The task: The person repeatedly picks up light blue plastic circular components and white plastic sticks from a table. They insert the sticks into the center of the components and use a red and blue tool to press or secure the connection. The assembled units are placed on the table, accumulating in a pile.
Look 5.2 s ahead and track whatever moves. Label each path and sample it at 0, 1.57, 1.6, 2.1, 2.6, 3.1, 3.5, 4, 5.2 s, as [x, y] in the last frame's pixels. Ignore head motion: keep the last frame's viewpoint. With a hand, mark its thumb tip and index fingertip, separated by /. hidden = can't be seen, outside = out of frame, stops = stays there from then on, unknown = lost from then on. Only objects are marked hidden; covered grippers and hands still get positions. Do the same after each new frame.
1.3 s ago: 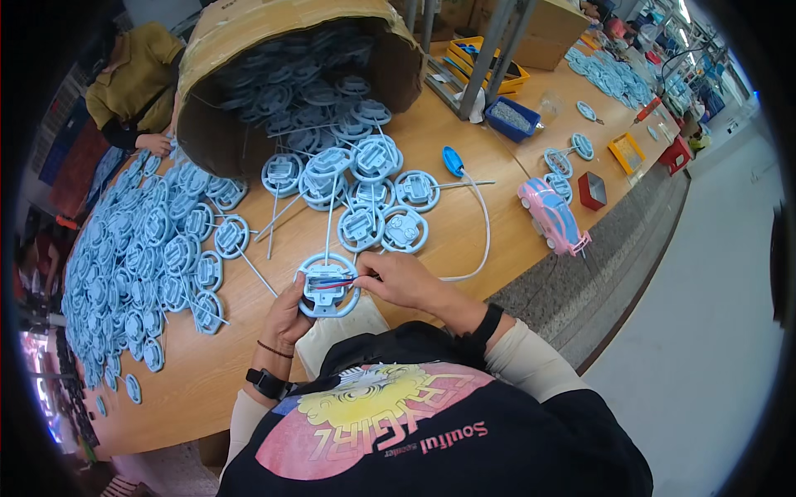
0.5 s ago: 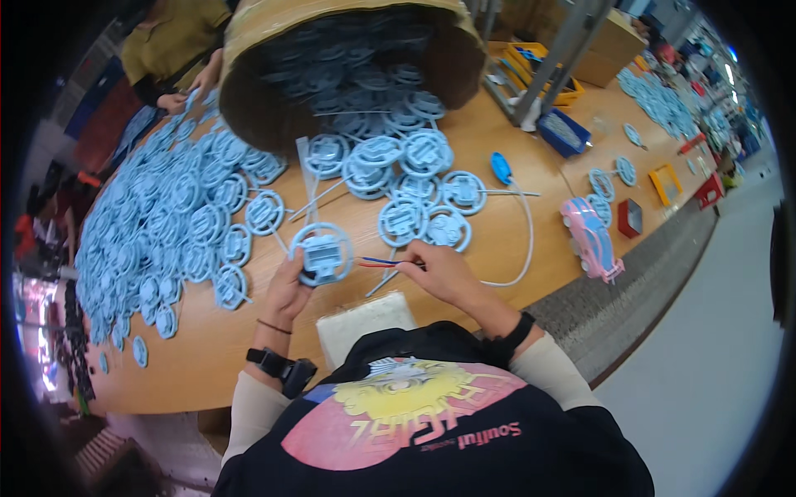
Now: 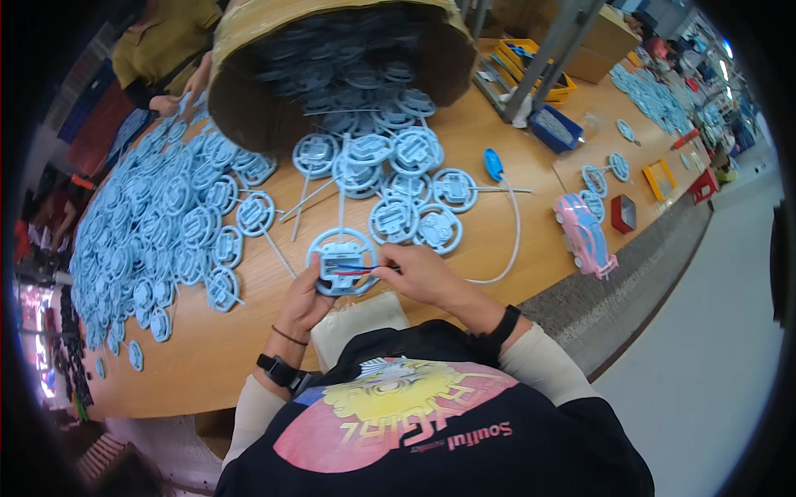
red and blue test leads on white cable: [364, 270] [373, 238] [371, 241] [384, 265] [378, 266] [369, 271] [365, 255] [381, 240] [425, 235]
light blue toy steering wheel with antenna: [393, 220] [362, 262] [359, 263] [346, 260] [350, 254] [342, 256] [340, 240] [200, 196] hidden
left hand: [310, 255]/[335, 248] [345, 261]/[344, 248] [328, 255]/[342, 252] [320, 265]/[330, 253] [316, 258]/[330, 243] [311, 257]/[337, 242] [308, 235]/[326, 228] [222, 199]/[244, 183] [362, 148]/[335, 158]
right hand: [376, 274]/[386, 268] [392, 247]/[391, 258] [388, 249]/[387, 258] [399, 268]/[406, 257] [394, 271]/[402, 260] [383, 277]/[390, 266] [376, 260]/[385, 253] [393, 247]/[402, 243] [440, 245]/[444, 245]

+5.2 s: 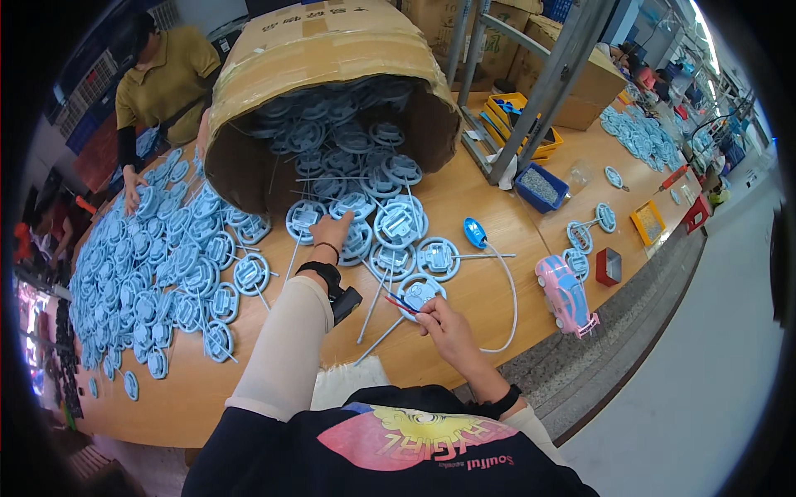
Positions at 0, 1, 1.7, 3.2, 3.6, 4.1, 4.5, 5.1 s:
red and blue test leads on white cable: [407, 307] [378, 329] [375, 339] hidden hidden hidden hidden hidden
light blue toy steering wheel with antenna: [352, 207] [359, 314] [354, 329] hidden hidden hidden hidden hidden
left hand: [353, 213]/[328, 219] [331, 308]/[343, 297] [321, 314]/[345, 308] [198, 228]/[220, 213] [301, 219]/[309, 215] [333, 247]/[338, 245] [340, 249]/[343, 246] [336, 254]/[339, 252]
right hand: [420, 316]/[425, 316] [396, 329]/[405, 323] [386, 339]/[396, 332] [294, 377]/[277, 345] [286, 388]/[288, 368] [295, 377]/[292, 374] [297, 379]/[300, 384] [303, 372]/[303, 375]

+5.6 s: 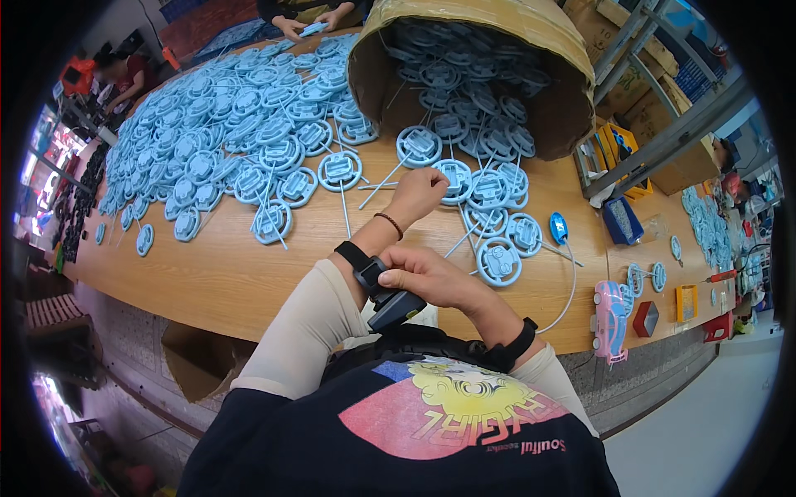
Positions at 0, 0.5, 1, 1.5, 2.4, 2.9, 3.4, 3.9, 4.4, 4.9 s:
red and blue test leads on white cable: hidden [454, 276] [454, 276] [444, 272] [454, 267] [446, 264] [426, 265] [450, 284] [462, 278] [424, 238]
light blue toy steering wheel with antenna: [499, 261] [496, 260] [501, 242] [412, 224] [423, 246] [418, 244] [397, 249] hidden hidden hidden
light blue toy steering wheel with antenna: [419, 147] [419, 147] [419, 147] [419, 147] [419, 147] [419, 147] [419, 147] [419, 147] [388, 160] [384, 211]
left hand: [445, 185]/[444, 187] [419, 200]/[421, 203] [468, 220]/[465, 246] [395, 223]/[407, 220] [398, 236]/[406, 232] [386, 232]/[402, 234] [373, 225]/[394, 232] [389, 139]/[386, 128] [401, 163]/[404, 140] [352, 197]/[365, 200]
right hand: [382, 278]/[379, 278] [505, 249]/[515, 244] [514, 261]/[521, 252] [460, 287]/[463, 273] [466, 275]/[469, 271] [456, 274]/[463, 268] [438, 274]/[447, 267] [458, 297]/[465, 297] [471, 295]/[476, 292] [440, 250]/[447, 247]

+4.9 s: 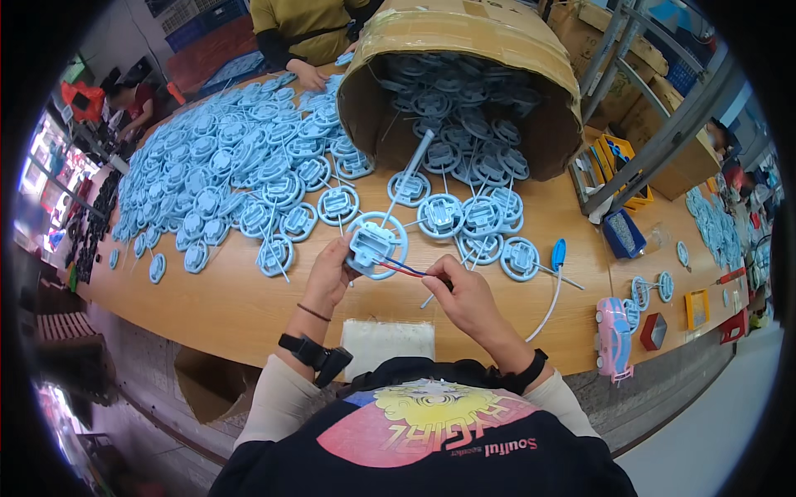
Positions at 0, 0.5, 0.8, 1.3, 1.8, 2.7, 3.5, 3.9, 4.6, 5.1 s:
red and blue test leads on white cable: [410, 271] [440, 276] [449, 276] [446, 287] [449, 290] [453, 286] [451, 268] [458, 277] [442, 288] [460, 285]
light blue toy steering wheel with antenna: [376, 245] [419, 258] [422, 255] [430, 268] [440, 273] hidden hidden hidden hidden hidden
light blue toy steering wheel with antenna: [408, 189] [408, 189] [408, 189] [408, 189] [408, 189] [408, 188] [415, 236] [447, 258] [430, 276] hidden
left hand: [346, 233]/[359, 235] [389, 260]/[395, 246] [392, 259]/[398, 247] [393, 266]/[402, 257] [402, 259]/[423, 257] [393, 189]/[377, 179] [386, 229]/[391, 226] [416, 248]/[424, 243] [390, 254]/[407, 255] [384, 185]/[384, 188]
right hand: [428, 281]/[435, 278] [454, 284]/[460, 283] [464, 286]/[471, 285] [463, 295]/[469, 291] [463, 301]/[469, 296] [465, 294]/[470, 292] [466, 278]/[473, 279] [474, 286]/[480, 283] [456, 297]/[462, 293] [474, 294]/[478, 293]

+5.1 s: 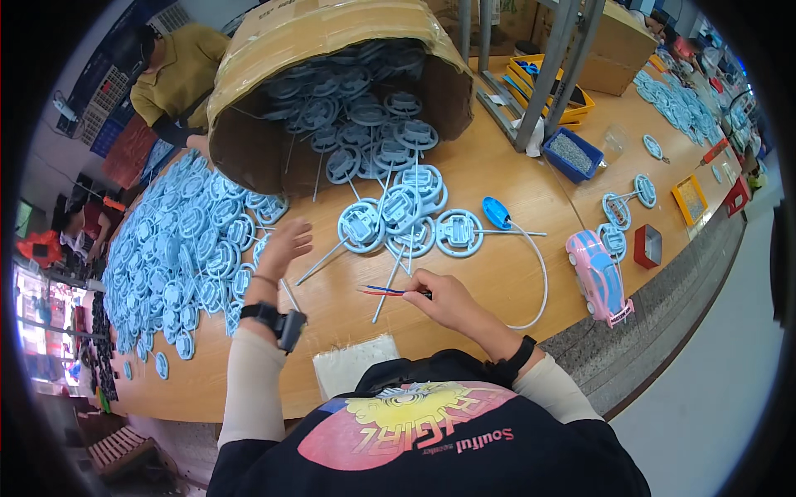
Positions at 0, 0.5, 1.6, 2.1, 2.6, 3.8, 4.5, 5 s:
red and blue test leads on white cable: [392, 292] [412, 263] [391, 287] [391, 285] [377, 296] [394, 287] [401, 288] [377, 308]
light blue toy steering wheel with antenna: [361, 226] [359, 267] [360, 271] [370, 273] [356, 282] hidden hidden hidden
light blue toy steering wheel with antenna: [400, 209] [400, 209] [400, 209] [400, 209] [400, 209] [400, 209] [338, 282] [311, 277]
left hand: [295, 220]/[301, 220] [354, 266]/[351, 242] [332, 271]/[342, 264] [338, 273]/[350, 266] [324, 277]/[348, 270] [336, 225]/[331, 213] [353, 282]/[339, 263] [289, 275]/[295, 274]
right hand: [408, 297]/[415, 293] [415, 280]/[421, 271] [409, 291]/[416, 285] [407, 292]/[416, 286] [393, 300]/[400, 294] [407, 293]/[417, 288] [414, 294]/[423, 289] [394, 312]/[404, 305]

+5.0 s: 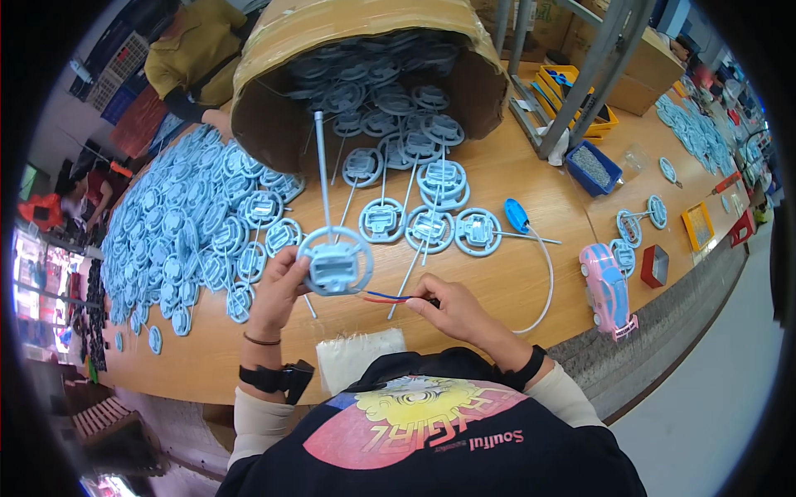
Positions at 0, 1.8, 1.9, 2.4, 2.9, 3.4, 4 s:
red and blue test leads on white cable: [393, 299] [392, 292] [393, 292] [391, 295] [417, 287] [424, 283] [408, 286]
light blue toy steering wheel with antenna: [335, 261] [384, 276] [386, 276] [389, 281] hidden hidden hidden
light blue toy steering wheel with antenna: [382, 220] [382, 220] [382, 220] [382, 220] [382, 220] [380, 241] [391, 278]
left hand: [305, 258]/[311, 257] [346, 268]/[360, 263] [341, 269]/[356, 264] [340, 272]/[362, 265] [316, 216]/[325, 214] [364, 237]/[362, 236] [362, 267]/[367, 259]
right hand: [411, 305]/[421, 299] [410, 297]/[420, 291] [410, 297]/[419, 291] [408, 301]/[417, 296] [431, 294]/[439, 293] [438, 290]/[447, 288] [425, 291]/[435, 288]

